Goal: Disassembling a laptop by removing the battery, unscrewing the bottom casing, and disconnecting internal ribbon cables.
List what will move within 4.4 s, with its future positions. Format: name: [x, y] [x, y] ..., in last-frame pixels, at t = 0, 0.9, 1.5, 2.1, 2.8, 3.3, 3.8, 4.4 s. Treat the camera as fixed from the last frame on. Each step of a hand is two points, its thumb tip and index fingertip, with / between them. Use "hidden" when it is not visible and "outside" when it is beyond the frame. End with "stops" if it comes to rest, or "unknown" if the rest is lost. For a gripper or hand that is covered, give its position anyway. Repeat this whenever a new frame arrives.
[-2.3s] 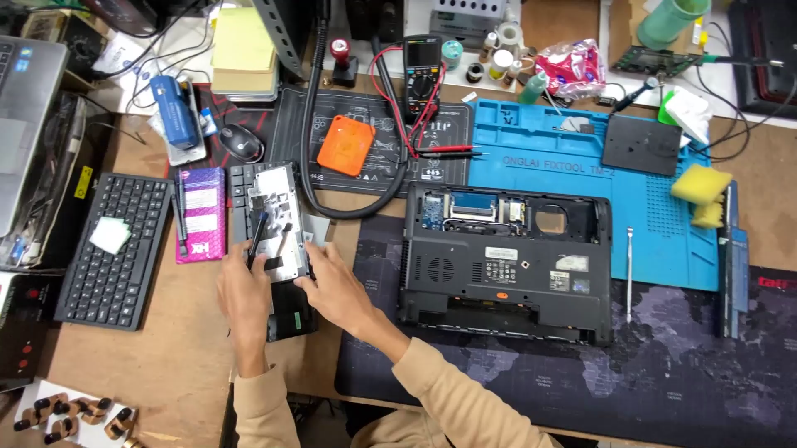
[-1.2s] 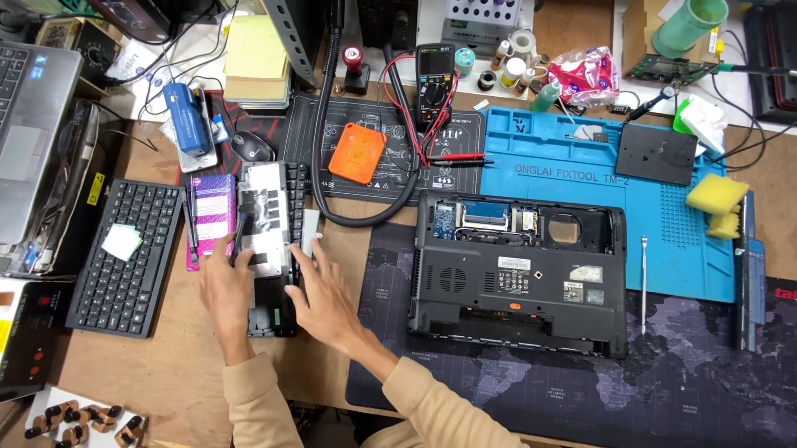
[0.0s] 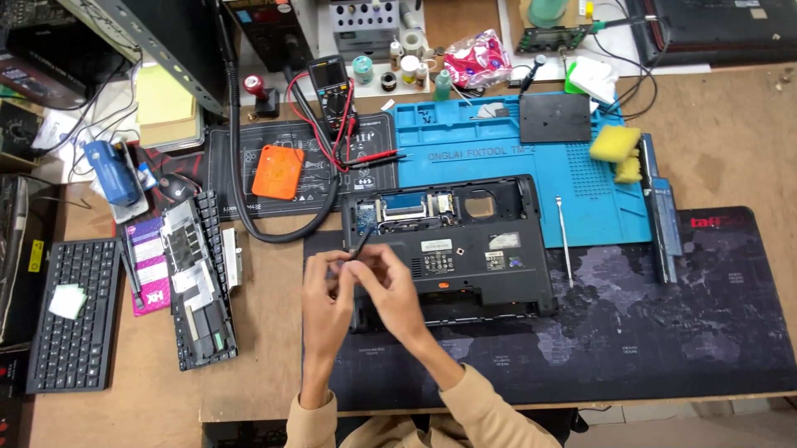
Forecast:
black-handled screwdriver: [360, 248] [567, 200] [569, 205] [551, 195] [430, 226] [442, 223] [560, 196] [577, 211]
silver metal pry tool: [564, 241] [564, 241] [564, 241] [560, 224] [453, 245] [449, 241] [465, 263] [488, 262]
left hand: [344, 266]/[350, 254] [461, 277]/[460, 283] [468, 271]/[465, 270] [481, 270]/[479, 268] [435, 230]/[440, 236] [438, 235]/[444, 238] [430, 240]/[429, 244] [459, 233]/[457, 238]
right hand: [350, 264]/[350, 252] [570, 215]/[575, 194] [569, 217]/[576, 202] [559, 216]/[559, 204] [461, 256]/[456, 253] [471, 250]/[467, 254] [582, 230]/[582, 225] [578, 243]/[589, 239]

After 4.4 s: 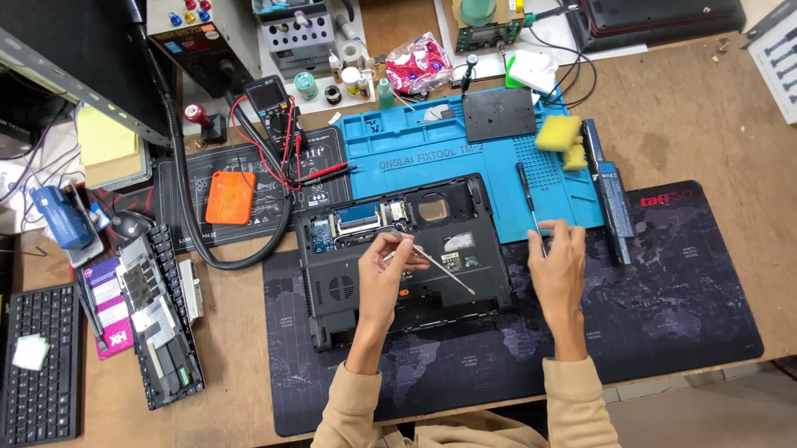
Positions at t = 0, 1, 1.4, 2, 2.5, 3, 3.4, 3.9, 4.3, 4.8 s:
silver metal pry tool: [438, 265] [485, 222] [571, 197] stops
left hand: [408, 239]/[408, 244] [430, 243]/[437, 241] [430, 248]/[438, 245] [442, 203]/[450, 199] [476, 122]/[464, 122] [473, 121]/[464, 119] [472, 128]/[469, 122] [463, 135]/[466, 127] [453, 116]/[453, 109] [459, 95]/[465, 91]
right hand: [530, 235]/[541, 230] [501, 244]/[492, 242] [574, 211]/[577, 206] [545, 175]/[553, 163] [524, 129]/[538, 113] [537, 126]/[541, 117] [543, 125]/[540, 115] [529, 118]/[530, 129] [516, 133]/[518, 142] [521, 135]/[519, 144]

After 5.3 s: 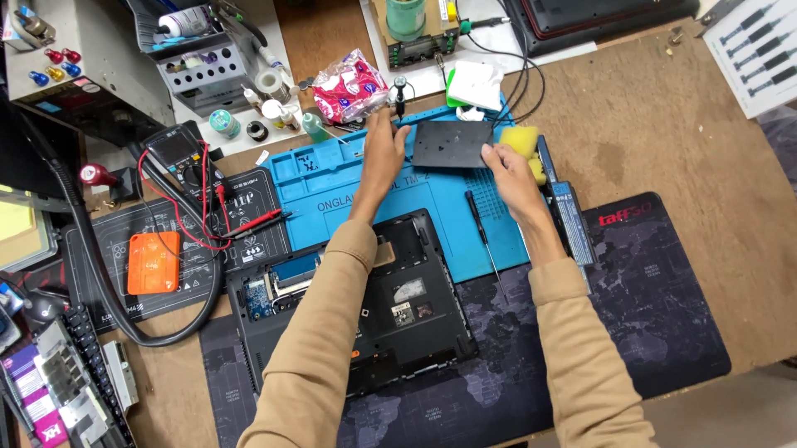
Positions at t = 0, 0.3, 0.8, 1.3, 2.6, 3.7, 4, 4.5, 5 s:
large yellow sponge: [519, 141] [519, 141] [553, 139] [505, 147] stops
small worn yellow sponge: [537, 169] [551, 162] [583, 148] [565, 152] stops
long laptop battery: [568, 218] [568, 218] [568, 218] [553, 197] [558, 227] stops
black tweezers: [14, 413] [14, 413] [14, 413] [14, 413] [14, 413] hidden hidden hidden outside
left hand: [407, 124]/[397, 112] [408, 138]/[391, 116] [414, 159]/[405, 134] [418, 172]/[411, 146] [299, 266]/[289, 246] [7, 390]/[13, 388] outside [7, 398]/outside outside
right hand: [487, 149]/[479, 162] [485, 153]/[483, 155] [578, 154]/[579, 144] [545, 210]/[555, 173] [368, 257]/[377, 226] [37, 388]/[31, 380] outside [8, 386]/outside outside

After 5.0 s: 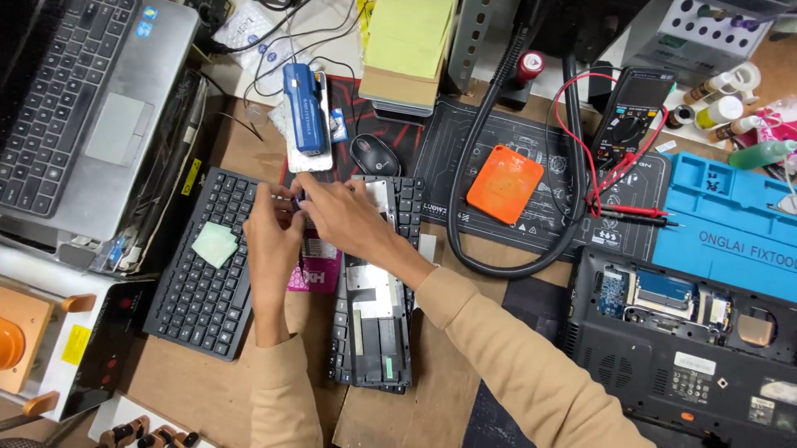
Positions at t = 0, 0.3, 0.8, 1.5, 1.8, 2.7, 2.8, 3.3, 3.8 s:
black tweezers: [295, 205] [308, 241] [356, 232] [725, 303] [773, 249] [773, 240] stops
silver metal tweezers: hidden [319, 225] [533, 230] outside outside outside outside outside outside
left hand: [301, 214]/[290, 196] [303, 203]/[285, 183] [350, 201]/[348, 183] [684, 304]/[732, 289] [742, 248]/[778, 239] [727, 321]/[732, 312] [727, 329]/[729, 323] stops
right hand: [306, 206]/[294, 190] [304, 194]/[298, 181] [438, 209]/[412, 205] outside outside outside/[795, 308] outside/[789, 306] outside/[790, 308] outside

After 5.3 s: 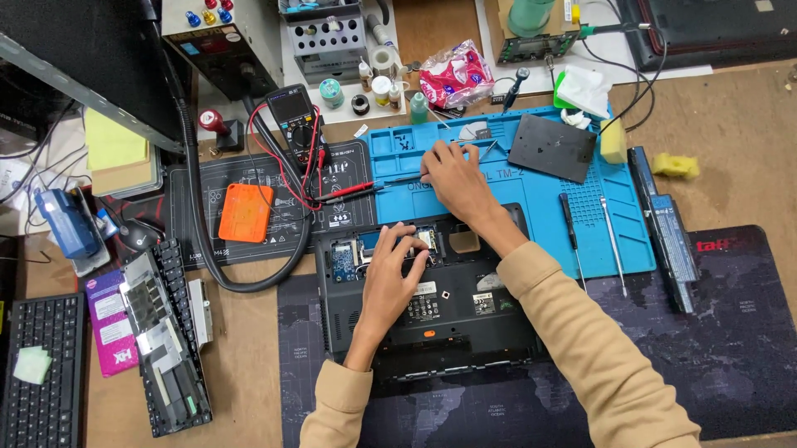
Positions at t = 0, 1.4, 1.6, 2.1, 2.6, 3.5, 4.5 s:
black tweezers: [411, 179] [467, 208] [468, 224] [455, 235] [460, 235] [484, 228] [483, 212]
left hand: [428, 253]/[426, 252] [428, 253]/[425, 249] [428, 253]/[425, 249] [429, 253]/[428, 247] [428, 250]/[430, 247] [430, 247]/[427, 246] [428, 235]/[428, 234]
right hand: [424, 172]/[429, 169] [461, 209]/[464, 196] [458, 220]/[473, 214] [444, 235]/[452, 227] [450, 233]/[460, 226] [476, 221]/[489, 217] [474, 208]/[487, 202]

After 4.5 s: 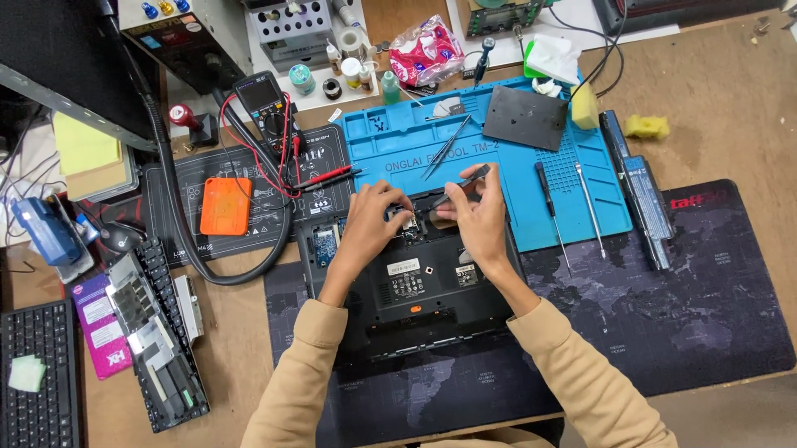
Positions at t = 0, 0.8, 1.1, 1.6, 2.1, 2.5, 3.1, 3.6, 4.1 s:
black tweezers: [460, 187] [457, 190] [452, 190] [455, 164] [477, 144] [486, 150] [503, 164] stops
silver metal tweezers: [448, 146] [448, 146] [448, 146] [448, 146] [448, 146] [443, 157] [454, 198] stops
left hand: [410, 215]/[409, 213] [414, 217]/[408, 213] [414, 217]/[412, 214] [409, 222]/[409, 220] [402, 216]/[409, 211] [394, 213]/[404, 207] [397, 215]/[409, 208] [403, 218]/[412, 218] [402, 219]/[412, 221]
right hand: [451, 183]/[464, 176] [451, 185]/[462, 177] [444, 186]/[455, 177] [448, 163]/[445, 149] [478, 150]/[480, 140] [449, 157]/[442, 149] [440, 202]/[439, 186] [447, 201]/[443, 194] [443, 204]/[444, 198]

